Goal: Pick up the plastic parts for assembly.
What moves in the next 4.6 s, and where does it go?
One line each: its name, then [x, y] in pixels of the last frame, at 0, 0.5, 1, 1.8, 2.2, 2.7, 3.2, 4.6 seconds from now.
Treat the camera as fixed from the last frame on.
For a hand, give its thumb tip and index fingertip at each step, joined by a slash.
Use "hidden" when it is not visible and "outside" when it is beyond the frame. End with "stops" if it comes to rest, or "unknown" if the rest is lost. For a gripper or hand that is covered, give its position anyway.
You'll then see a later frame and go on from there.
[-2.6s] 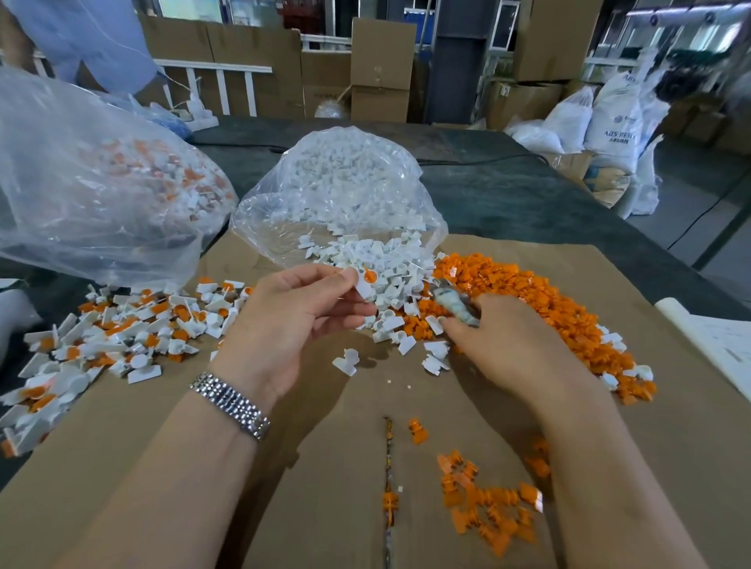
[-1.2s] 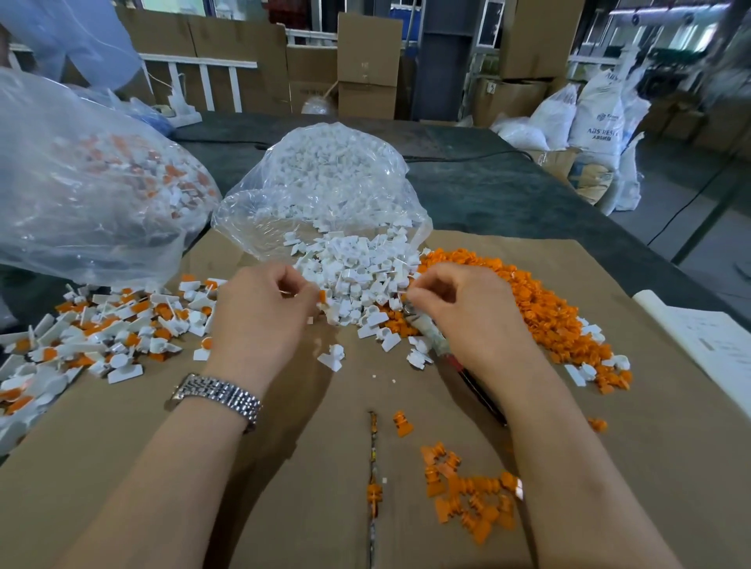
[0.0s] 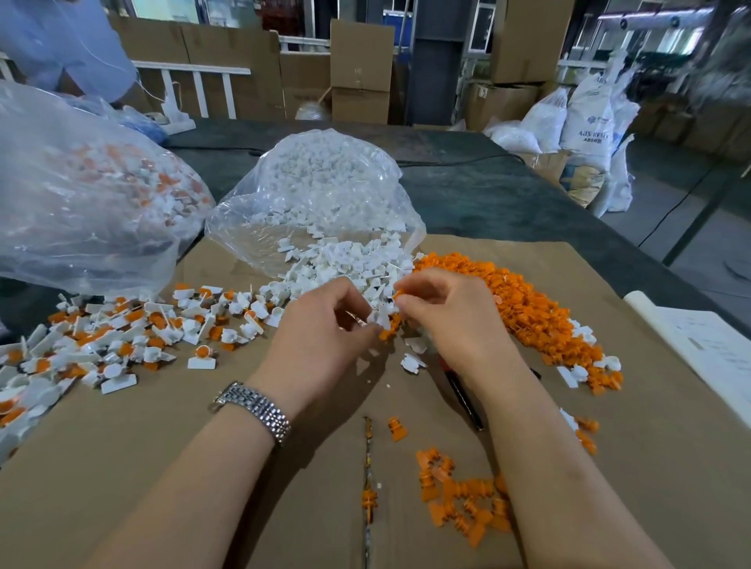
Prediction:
pliers with red and black handles: [449, 373] [449, 373] [449, 373] [449, 373] [449, 373] [449, 373] [449, 373] [438, 345]
white and orange plastic part: [365, 324] [367, 297] [371, 285] [359, 294] [366, 293] [364, 289] [362, 288] [344, 283]
left hand: [378, 323]/[367, 317] [376, 309]/[354, 296] [376, 295]/[365, 294] [365, 311]/[367, 283] [368, 300]/[365, 278] [361, 295]/[362, 274] [358, 291]/[356, 296] [348, 287]/[342, 284]
right hand: [398, 298]/[393, 286] [392, 274]/[390, 274] [385, 280]/[378, 279] [372, 290]/[368, 288] [376, 284]/[375, 288] [371, 287]/[377, 292] [395, 275]/[381, 266] [418, 353]/[464, 345]

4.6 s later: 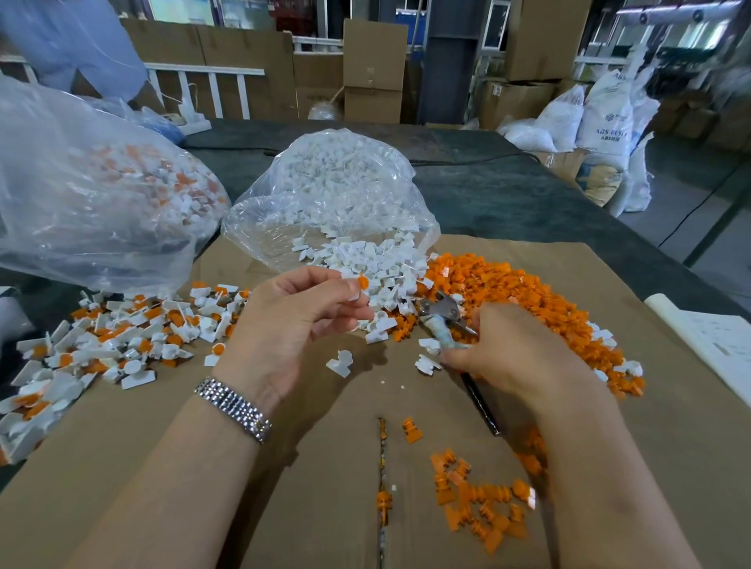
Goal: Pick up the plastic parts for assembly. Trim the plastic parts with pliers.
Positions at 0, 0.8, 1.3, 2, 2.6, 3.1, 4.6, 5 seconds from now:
pliers with red and black handles: [452, 346] [407, 318] [400, 321] [398, 337] [469, 314] [538, 343] stops
white and orange plastic part: [340, 364] [340, 364] [340, 364] [340, 364] [340, 364] [346, 356] [383, 296] [373, 279]
left hand: [364, 287]/[357, 284] [349, 271]/[341, 276] [348, 277]/[344, 282] [339, 272]/[344, 280] [297, 288]/[295, 283] [362, 365]/[351, 349] [374, 303]/[385, 288] [364, 293]/[390, 280]
right hand: [432, 354]/[478, 347] [384, 323]/[393, 350] [366, 316]/[394, 347] [377, 298]/[385, 354] [442, 321]/[486, 308] [429, 329]/[431, 331] [388, 292]/[398, 303] [394, 300]/[391, 263]

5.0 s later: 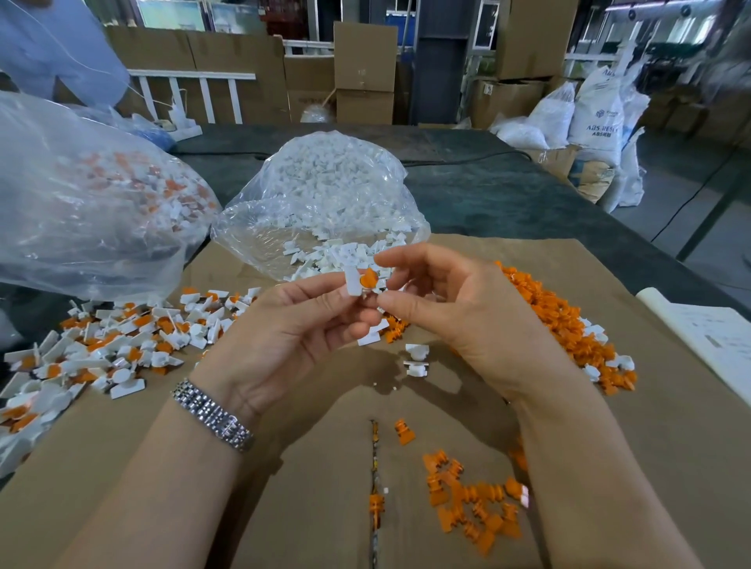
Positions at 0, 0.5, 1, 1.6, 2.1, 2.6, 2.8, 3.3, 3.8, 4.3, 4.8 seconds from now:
pliers with red and black handles: [524, 341] [524, 341] [524, 341] [461, 311] [464, 296] [391, 312] [388, 316] [378, 315] [449, 285] [467, 309] [536, 349]
white and orange plastic part: [359, 280] [362, 288] [369, 290] [353, 286] [332, 268] [335, 269] [334, 272] [334, 279] [301, 282] hidden hidden
white and orange plastic part: hidden hidden hidden [416, 369] [416, 369] [416, 369] [416, 369] [416, 369] [416, 369] [416, 369] [402, 343]
left hand: [351, 295]/[377, 281] [353, 298]/[379, 285] [363, 292]/[366, 297] [351, 289]/[350, 292] [332, 271]/[333, 268] [338, 267]/[337, 274] [335, 268]/[336, 276] [332, 286]/[333, 291] [288, 280]/[296, 301] [410, 350]/[414, 331] [408, 343]/[404, 342]
right hand: [380, 301]/[378, 264] [374, 305]/[368, 273] [379, 300]/[374, 282] [436, 310]/[474, 293] [454, 308]/[467, 321] [370, 316]/[380, 351] [361, 317]/[379, 349] [352, 316]/[396, 350] [424, 285]/[448, 313] [444, 321]/[487, 301] [436, 327]/[429, 323]

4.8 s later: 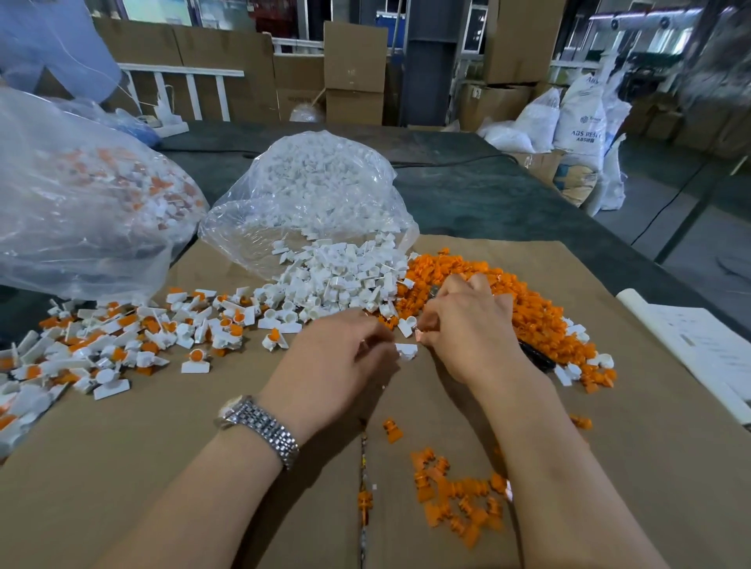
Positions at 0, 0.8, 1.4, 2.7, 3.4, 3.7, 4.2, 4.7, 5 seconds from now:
pliers with red and black handles: [528, 352] [528, 352] [528, 352] [528, 352] [528, 352] [493, 336] [453, 318] [383, 310] [372, 314]
white and orange plastic part: [391, 342] [365, 297] [366, 294] [356, 288] [352, 293] [351, 294] [336, 282] [325, 269] [325, 270]
left hand: [397, 342]/[393, 341] [356, 303]/[372, 289] [360, 299]/[365, 276] [349, 286]/[354, 291] [352, 299]/[351, 299] [350, 295]/[349, 295] [336, 282]/[335, 280] [324, 265]/[321, 269] [322, 268]/[317, 272]
right hand: [424, 327]/[417, 323] [396, 277]/[391, 279] [371, 288]/[377, 295] [359, 302]/[365, 288] [357, 306]/[354, 285] [359, 297]/[364, 269] [446, 328]/[476, 332] [366, 315]/[370, 342] [345, 318]/[365, 350]

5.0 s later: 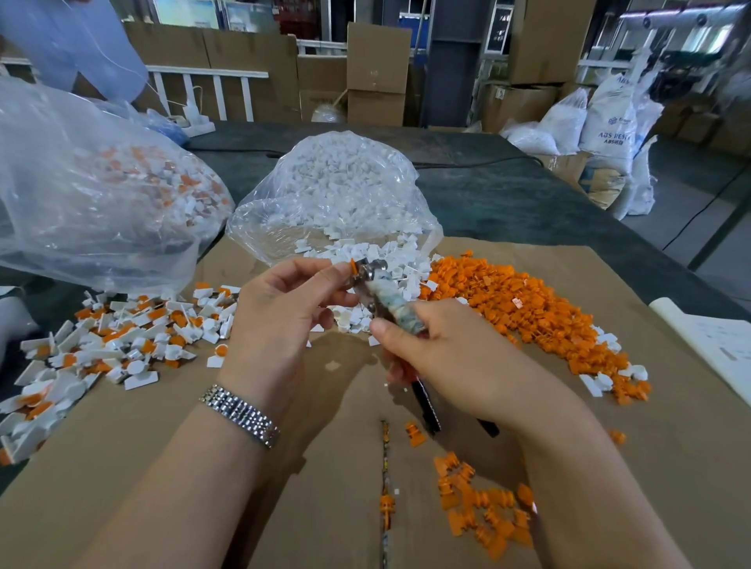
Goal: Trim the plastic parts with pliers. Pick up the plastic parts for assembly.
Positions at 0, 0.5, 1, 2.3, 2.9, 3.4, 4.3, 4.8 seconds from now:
pliers with red and black handles: [406, 317] [394, 313] [477, 297] [554, 347] stops
white and orange plastic part: hidden hidden hidden [383, 338] [374, 331] [385, 327] [375, 281] [375, 288]
left hand: [348, 267]/[343, 271] [340, 272]/[336, 277] [272, 274]/[265, 277] [389, 342]/[388, 331] [368, 327]/[387, 314] [377, 339]/[387, 301] [368, 289]/[388, 284] [368, 294]/[390, 287]
right hand: [370, 319]/[388, 351] [359, 312]/[402, 349] [447, 305]/[479, 315] [413, 323]/[403, 316] [402, 294]/[397, 288] [388, 308]/[382, 307] [393, 299]/[384, 265] [389, 303]/[384, 277]

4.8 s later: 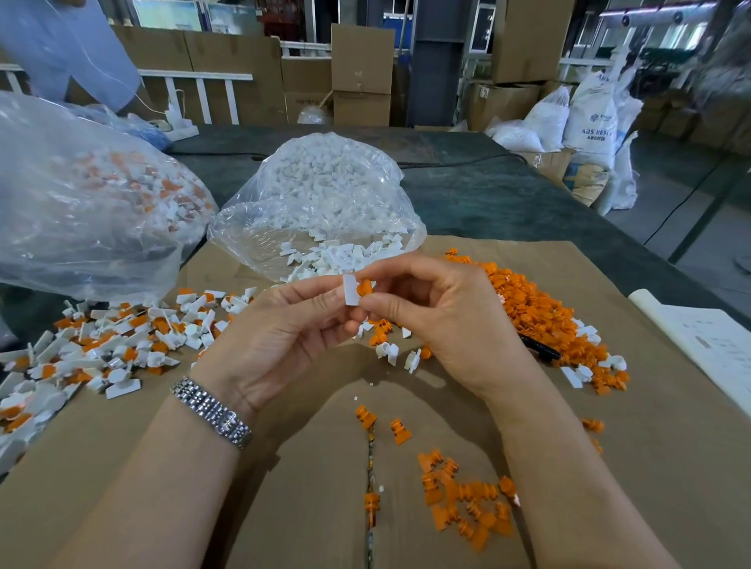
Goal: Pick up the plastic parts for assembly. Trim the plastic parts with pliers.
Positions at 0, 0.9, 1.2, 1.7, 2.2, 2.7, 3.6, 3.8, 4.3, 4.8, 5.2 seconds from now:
pliers with red and black handles: [528, 343] [528, 343] [528, 343] [528, 343] [528, 343] [451, 308] [383, 320] [378, 322] [367, 318] [442, 297] [451, 315]
white and orange plastic part: [356, 289] [356, 294] [359, 301] [364, 299] [356, 295] [347, 293] [336, 278] [337, 282] [333, 284] [337, 293] hidden
left hand: [348, 294]/[370, 287] [355, 295]/[348, 294] [359, 298]/[358, 299] [363, 308]/[360, 304] [360, 303]/[350, 304] [350, 295]/[342, 298] [337, 277]/[332, 280] [333, 285]/[331, 287] [328, 288]/[327, 294] [330, 279]/[328, 291] [265, 283]/[261, 271]
right hand: [369, 302]/[364, 277] [366, 307]/[361, 283] [377, 294]/[369, 286] [380, 300]/[372, 290] [361, 308]/[359, 287] [428, 307]/[457, 287] [361, 322]/[382, 352] [352, 321]/[378, 350] [342, 313]/[389, 354] [424, 304]/[453, 306] [439, 323]/[452, 296]

